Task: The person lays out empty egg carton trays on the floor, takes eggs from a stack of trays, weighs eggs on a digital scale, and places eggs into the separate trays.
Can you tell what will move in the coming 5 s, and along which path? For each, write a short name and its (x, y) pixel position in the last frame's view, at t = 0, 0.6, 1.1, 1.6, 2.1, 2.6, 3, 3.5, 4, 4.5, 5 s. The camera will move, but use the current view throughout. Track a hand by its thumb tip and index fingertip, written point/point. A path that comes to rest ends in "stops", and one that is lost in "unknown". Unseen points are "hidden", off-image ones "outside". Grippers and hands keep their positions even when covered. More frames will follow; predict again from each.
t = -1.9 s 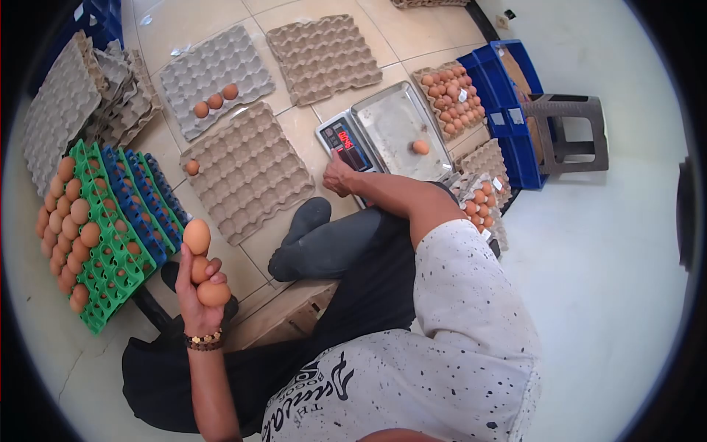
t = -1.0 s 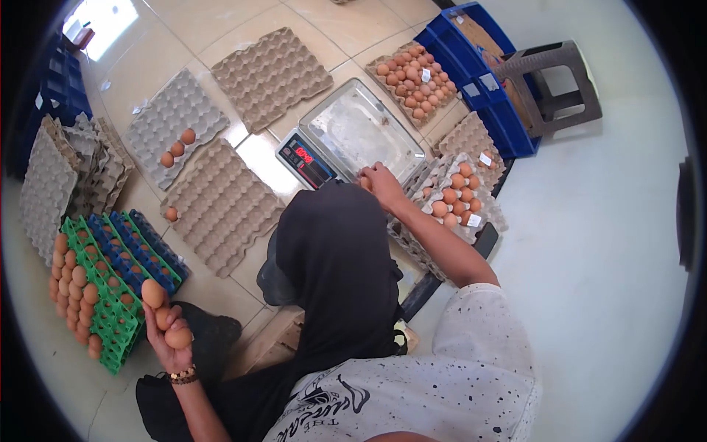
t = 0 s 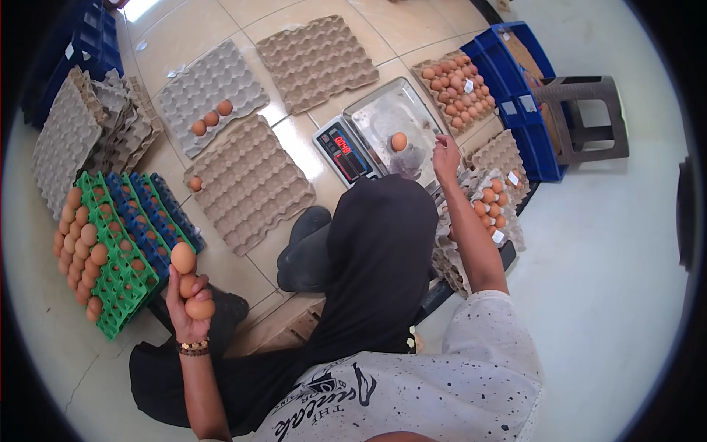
brown egg: (399, 141) (399, 141) (404, 130) (402, 135) (404, 134) (260, 155) (199, 177) (205, 174) stops
light brown egg: (183, 257) (182, 257) (183, 256) (182, 256) (183, 255) (169, 256) (161, 263) (222, 197) (395, 127) (393, 141) (393, 141)
brown egg: (189, 285) (189, 285) (189, 283) (188, 283) (189, 283) (185, 279) (187, 281) (204, 270) (201, 265) (205, 265) (231, 266)
brown egg: (200, 307) (199, 306) (199, 304) (199, 304) (199, 304) (193, 300) (190, 302) (207, 295) (208, 292) (211, 293) (232, 299)
left hand: (167, 266)/(186, 255) (166, 267)/(184, 251) (168, 265)/(186, 253) (166, 265)/(187, 252) (167, 266)/(184, 250) (162, 264)/(174, 256) (160, 270)/(171, 258) (176, 255)/(194, 247) (178, 265)/(195, 251) (186, 268)/(200, 254) (215, 271)/(232, 261)
right hand: (440, 144)/(438, 136) (410, 136)/(410, 130) (399, 135)/(406, 120) (447, 124)/(446, 117) (398, 140)/(407, 124) (255, 167)/(245, 155) (182, 192)/(178, 183) (234, 206)/(227, 186) (391, 131)/(402, 121) (357, 122)/(366, 101) (241, 321)/(219, 298)

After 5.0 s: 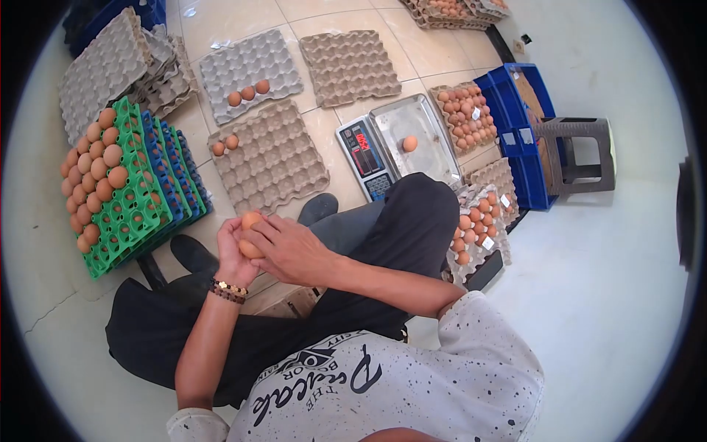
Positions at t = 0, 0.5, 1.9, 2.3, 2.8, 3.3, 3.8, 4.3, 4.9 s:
light brown egg: (409, 144) (409, 144) (274, 78) stops
brown egg: (251, 221) (264, 216) (221, 205) (232, 193) (394, 106) (419, 138) stops
brown egg: (251, 246) (450, 135) (432, 167) (432, 167) (432, 167) (432, 167) (434, 165) (360, 100) (292, 77)
left hand: (238, 218)/(258, 212) (252, 207)/(267, 209) (217, 207)/(225, 196) (229, 198)/(236, 193) (288, 224)/(294, 222) (270, 207)/(288, 216) (265, 210)/(281, 216) (318, 304)/(322, 285) (145, 341)/(129, 319)
right hand: (259, 266)/(246, 236) (445, 135)/(450, 131) (271, 79)/(268, 69) (253, 190)/(229, 169) (389, 116)/(388, 98) (417, 146)/(421, 130) (428, 173)/(430, 158) (361, 95)/(355, 99) (299, 68)/(300, 60)

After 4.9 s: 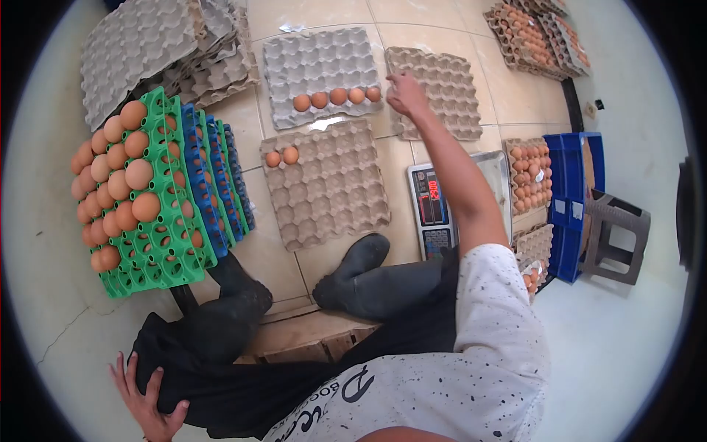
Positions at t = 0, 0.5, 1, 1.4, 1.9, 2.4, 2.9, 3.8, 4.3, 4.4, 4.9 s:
brown egg: (492, 207) (492, 207) (484, 190) (372, 113) (283, 112) stops
brown egg: (146, 207) (146, 207) (146, 207) (146, 207) (146, 207) (151, 201) (167, 187) (471, 187) (483, 178) stops
brown egg: (127, 215) (127, 215) (127, 215) (127, 215) (127, 215) (127, 215) (129, 216) hidden hidden hidden (210, 317)
brown egg: (112, 223) (112, 223) (112, 223) (112, 223) (112, 223) (112, 223) (112, 223) (112, 223) (114, 223) (111, 222) (281, 284)
left hand: (181, 395)/(161, 371) (170, 388)/(161, 370) (171, 387)/(161, 370) (167, 390)/(156, 375) (161, 390)/(151, 377) (120, 335)/(109, 313) (122, 233)/(119, 209) (86, 235)/(88, 228) (106, 234)/(101, 221) (109, 235)/(101, 218) (241, 342)/(245, 304)
right hand: (389, 90)/(389, 79) (501, 200)/(502, 196) (487, 193)/(481, 182) (381, 103)/(366, 104) (277, 110)/(276, 100) (151, 233)/(136, 199) (132, 232)/(125, 199) (469, 190)/(482, 189) (419, 169)/(440, 152) (389, 182)/(404, 158) (269, 309)/(249, 285)

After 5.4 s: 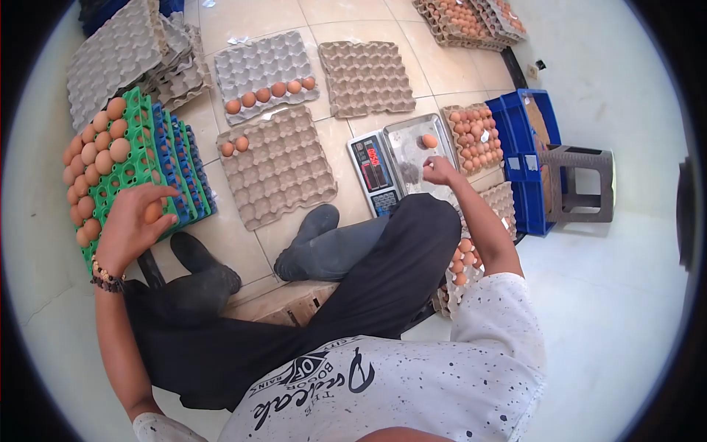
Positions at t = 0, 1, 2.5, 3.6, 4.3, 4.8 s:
brown egg: (429, 140) (344, 125) (256, 138) stops
brown egg: (152, 211) (143, 195) (447, 157) hidden (431, 150) (431, 150)
brown egg: (429, 168) (421, 185) (421, 185) (393, 144) (228, 94) (230, 93)
brown egg: (92, 229) (92, 229) (77, 222) (76, 208) (102, 198) (294, 161)
left hand: (171, 222)/(171, 195) (154, 203)/(153, 176) (91, 219)/(79, 217) (79, 211)/(75, 194) (108, 207)/(95, 188) (221, 219)/(216, 160)
right hand: (422, 170)/(425, 169) (333, 129)/(335, 117) (441, 153)/(441, 148) (383, 147)/(385, 140) (220, 94)/(222, 88) (274, 167)/(270, 156)

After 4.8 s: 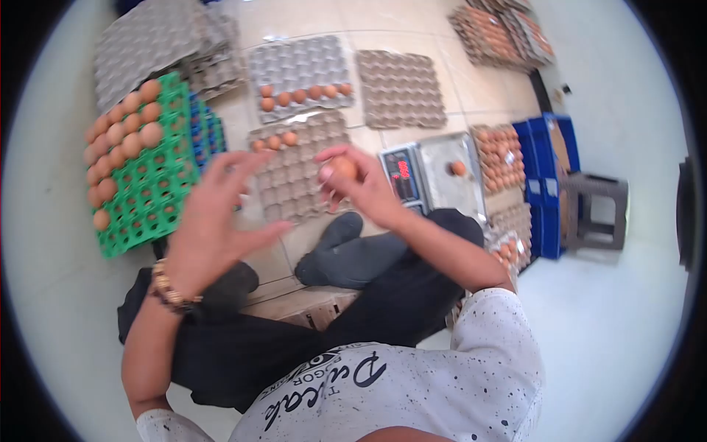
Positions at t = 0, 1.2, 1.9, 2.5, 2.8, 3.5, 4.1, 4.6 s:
brown egg: (274, 141) (274, 141) (274, 141) (274, 141) (274, 141) (274, 141) (272, 143) (273, 111)
brown egg: (267, 104) (267, 104) (267, 104) (267, 104) (267, 104) (288, 201) stops
brown egg: (457, 168) (457, 168) (367, 154) (276, 212) stops
brown egg: (341, 169) (452, 202) stops
brown egg: (133, 145) (131, 145) (103, 156) (94, 170) (95, 169) (95, 177) (103, 170) (101, 175)
left hand: (267, 221)/(269, 160) (128, 157)/(128, 129) (106, 162)/(97, 141) (97, 176)/(87, 155) (97, 178)/(86, 155) (96, 187)/(87, 163) (106, 181)/(95, 158) (104, 187)/(93, 163)
right hand: (323, 173)/(318, 161) (461, 188)/(471, 179) (366, 165)/(357, 143) (279, 221)/(270, 214) (268, 151)/(267, 143) (297, 205)/(283, 193) (271, 149)/(269, 136) (267, 112)/(271, 105)

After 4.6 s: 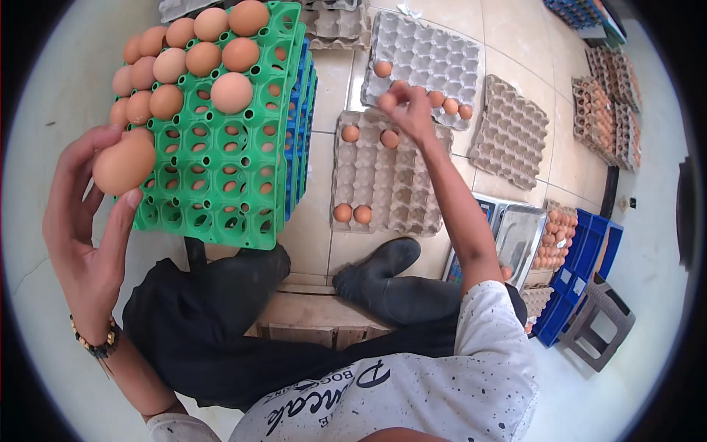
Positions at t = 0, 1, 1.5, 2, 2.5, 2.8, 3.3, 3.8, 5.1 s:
brown egg: (388, 102) (406, 41) stops
brown egg: (350, 134) (350, 132) (403, 58) stops
brown egg: (399, 87) (399, 87) (399, 87) (399, 87) (399, 87) (398, 87) (386, 134) (368, 202) (396, 189)
brown egg: (417, 94) (417, 94) (417, 94) (417, 94) (417, 94) (417, 94) (417, 94) (417, 94) (450, 89)
brown egg: (389, 138) (389, 138) (389, 138) (389, 141) (406, 65) (401, 71) stops
brown egg: (382, 69) (382, 69) (382, 69) (382, 69) (382, 69) (382, 69) (382, 67) hidden (379, 186)
brown egg: (124, 164) (126, 164) (133, 154) (133, 162) (144, 155) (137, 163) (139, 164) (131, 182) (151, 165)
left hand: (128, 188)/(109, 133) (126, 198)/(114, 139) (138, 185)/(123, 128) (134, 193)/(122, 136) (144, 193)/(135, 125) (137, 200)/(128, 134) (136, 197)/(125, 133) (132, 209)/(115, 148) (151, 197)/(142, 131)
right hand: (385, 104)/(390, 95) (357, 141)/(358, 130) (400, 59)/(414, 60) (395, 142)/(396, 136) (408, 65)/(413, 58) (402, 92)/(405, 84) (381, 70)/(388, 66) (372, 208)/(374, 196) (440, 96)/(442, 86)

